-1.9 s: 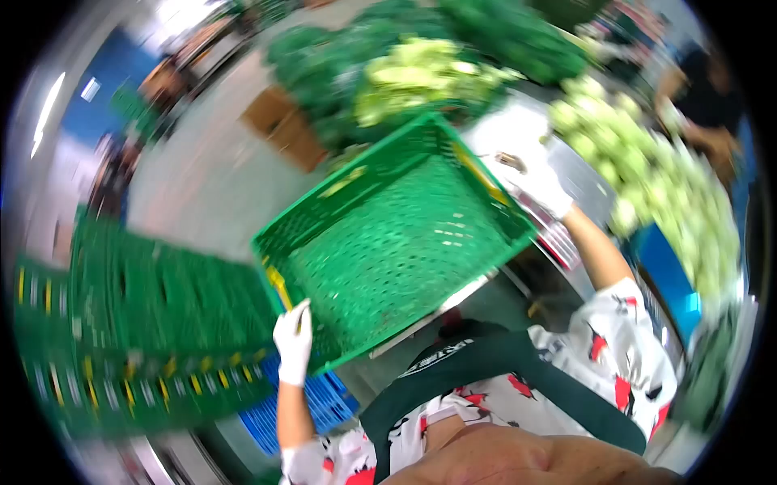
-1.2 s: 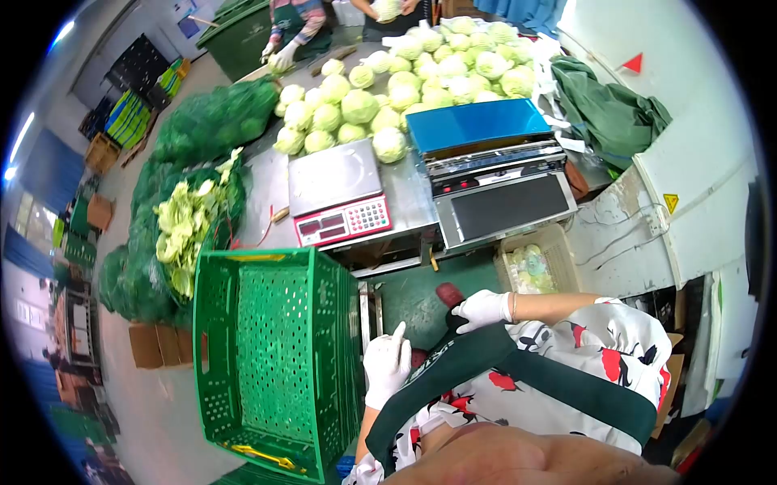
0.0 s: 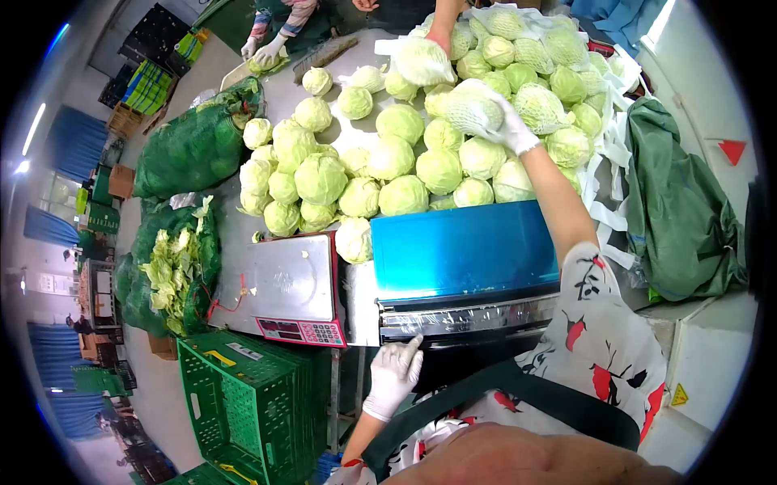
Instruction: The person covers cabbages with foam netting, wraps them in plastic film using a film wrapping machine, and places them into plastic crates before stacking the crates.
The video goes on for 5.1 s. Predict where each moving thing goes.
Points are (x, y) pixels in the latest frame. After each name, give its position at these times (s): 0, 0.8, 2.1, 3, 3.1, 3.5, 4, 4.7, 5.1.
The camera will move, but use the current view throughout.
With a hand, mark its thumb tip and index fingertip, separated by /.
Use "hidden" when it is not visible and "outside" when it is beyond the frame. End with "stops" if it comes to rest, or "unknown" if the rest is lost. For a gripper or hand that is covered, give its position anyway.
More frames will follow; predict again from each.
cabbage in foam net: (471, 109) (496, 270) (499, 391) (490, 393) (496, 395) (474, 425) (235, 412) (236, 394) (236, 394)
cabbage in foam net: (422, 61) (422, 61) (422, 61) (422, 61) (422, 61) (422, 61) (423, 139) (462, 167) (494, 270)
left hand: (419, 353)/(420, 337) (416, 323)/(390, 292) (490, 403)/(486, 373) (462, 411)/(462, 411) (471, 414)/(471, 410) (460, 395)/(470, 382) (220, 426)/(223, 403) (307, 312)/(304, 294) (488, 294)/(458, 246)
right hand: (491, 91)/(472, 95) (552, 298)/(583, 277) (517, 391)/(509, 370) (508, 399)/(508, 404) (492, 401)/(490, 402) (474, 391)/(468, 382) (427, 143)/(454, 123) (484, 153)/(461, 148) (511, 298)/(527, 238)

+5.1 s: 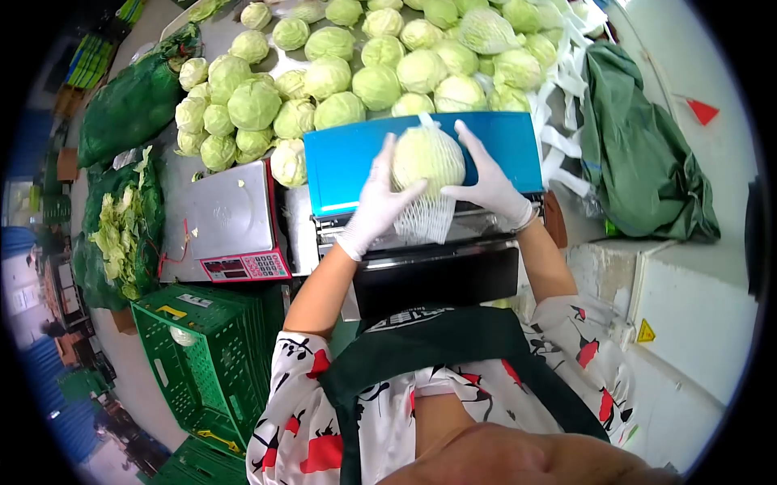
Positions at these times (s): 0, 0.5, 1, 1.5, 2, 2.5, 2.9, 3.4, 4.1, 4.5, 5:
cabbage in foam net: (427, 164) (419, 155) (419, 154) (447, 302) (434, 293) (432, 312) (425, 337) (185, 353) (207, 373) stops
cabbage in foam net: hidden hidden hidden hidden hidden hidden (403, 61) (408, 28) (432, 108) (442, 177) (442, 177)
left hand: (422, 187)/(385, 138) (351, 245)/(341, 224) (401, 205)/(374, 119) (429, 298)/(434, 289) (397, 326)/(401, 302) (414, 331)/(410, 331) (425, 295)/(428, 266) (165, 367)/(168, 338) (358, 188)/(329, 148) (403, 213)/(370, 166) (360, 264)/(362, 248)
right hand: (448, 191)/(463, 128) (488, 223)/(489, 214) (448, 187)/(451, 112) (468, 287)/(456, 283) (480, 313)/(477, 305) (445, 319)/(441, 310) (430, 293)/(424, 291) (408, 32)/(445, 20) (448, 108)/(437, 76) (490, 197)/(511, 152) (512, 238)/(507, 233)

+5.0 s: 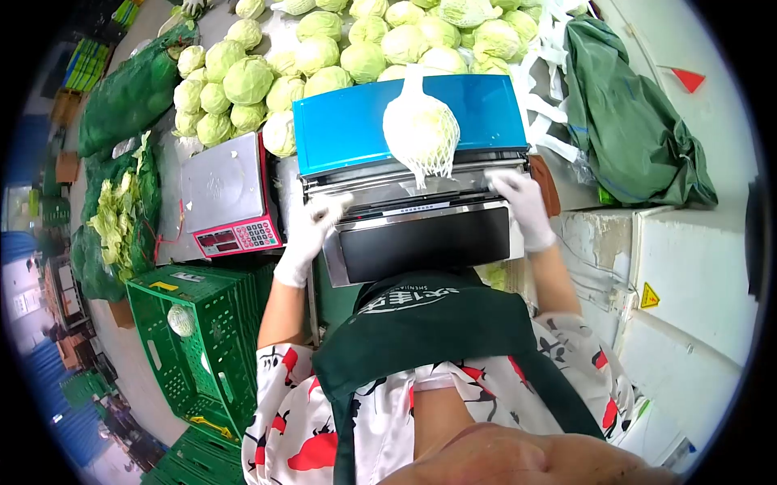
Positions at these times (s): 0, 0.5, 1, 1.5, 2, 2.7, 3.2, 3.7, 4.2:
cabbage in foam net: (420, 130) (419, 126) (439, 268) (425, 256) (433, 280) (271, 275) (206, 363) stops
cabbage in foam net: (467, 8) (467, 8) (467, 8) (467, 8) (467, 8) (467, 8) (463, 9) (452, 19) (430, 122)
left hand: (342, 211)/(345, 196) (409, 166)/(391, 91) (421, 259)/(420, 249) (378, 273)/(386, 255) (408, 295)/(408, 286) (233, 274)/(247, 248) (151, 346)/(155, 350) (327, 98)/(305, 76) (383, 154)/(352, 110)
right hand: (495, 183)/(490, 180) (442, 157)/(433, 83) (460, 242)/(448, 240) (478, 265)/(473, 268) (434, 287)/(431, 282) (465, 56)/(492, 30) outside (478, 10)/(460, 10) (470, 130)/(495, 108)

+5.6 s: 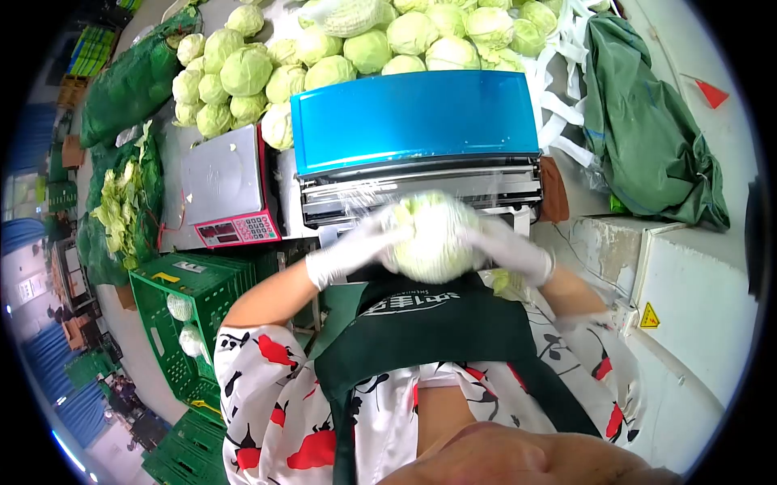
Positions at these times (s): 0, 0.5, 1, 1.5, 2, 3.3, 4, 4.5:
cabbage in foam net: (431, 236) (421, 259) (429, 274) (398, 286) (167, 327) hidden hidden hidden
cabbage in foam net: (350, 12) (350, 12) (350, 12) (350, 12) (337, 7) (357, 6) (397, 122) (397, 122)
left hand: (411, 225)/(415, 204) (383, 281)/(390, 260) (408, 295)/(405, 293) (375, 238)/(401, 237) (156, 344)/(156, 321) (340, 24)/outside (337, 144)/(314, 122) (323, 218)/(324, 197)
right hand: (454, 226)/(444, 216) (466, 269)/(457, 262) (448, 279)/(448, 276) (415, 169)/(424, 144) outside (389, 7)/(370, 7) (485, 132)/(490, 115) (499, 201)/(492, 194)

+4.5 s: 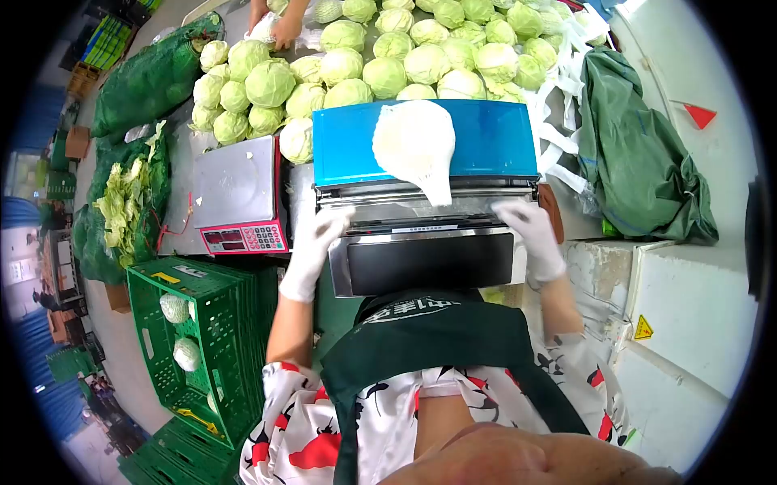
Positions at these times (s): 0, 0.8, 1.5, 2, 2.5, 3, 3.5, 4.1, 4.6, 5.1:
cabbage in foam net: (414, 141) (431, 180) (424, 273) (428, 299) (383, 321) (172, 344) hidden hidden hidden hidden
cabbage in foam net: hidden hidden hidden hidden (424, 24) (424, 24) (424, 24) (426, 24) (434, 85) (445, 157)
left hand: (342, 224)/(344, 205) (416, 196)/(405, 160) (371, 299)/(379, 276) (404, 316)/(401, 312) (375, 274)/(395, 257) (154, 360)/(154, 338) (193, 170)/(178, 159) (421, 9)/(403, 13) (411, 79)/(397, 66) (363, 204)/(355, 179)
right hand: (504, 216)/(498, 210) (457, 200)/(450, 168) (481, 286)/(479, 292) (426, 302)/(426, 297) (419, 260)/(413, 241) (457, 87)/(468, 79) (432, 40)/(454, 36) (426, 27)/(444, 21) (464, 59)/(444, 67) (482, 150)/(485, 143)

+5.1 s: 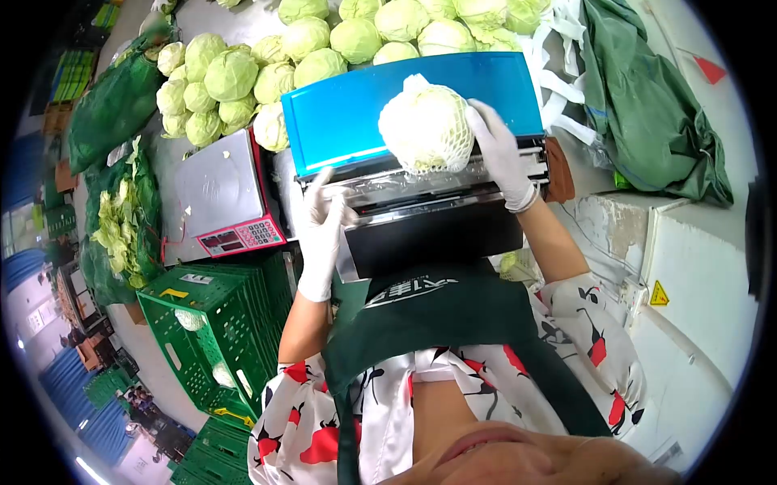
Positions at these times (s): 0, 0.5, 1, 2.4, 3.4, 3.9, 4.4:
cabbage in foam net: (427, 127) (430, 131) (424, 102) (434, 273) (237, 341) hidden hidden
left hand: (343, 195)/(330, 168) (342, 222)/(343, 213) (425, 151)/(383, 76) (412, 287)/(413, 284) (208, 360)/(212, 332) (202, 340)/(181, 340) (433, 319)/(436, 302)
right hand: (469, 116)/(472, 105) (514, 192)/(507, 185) (444, 139)/(446, 68) (449, 275)/(450, 278) (407, 272)/(400, 260) (419, 298)/(421, 285) (570, 306)/(583, 286)

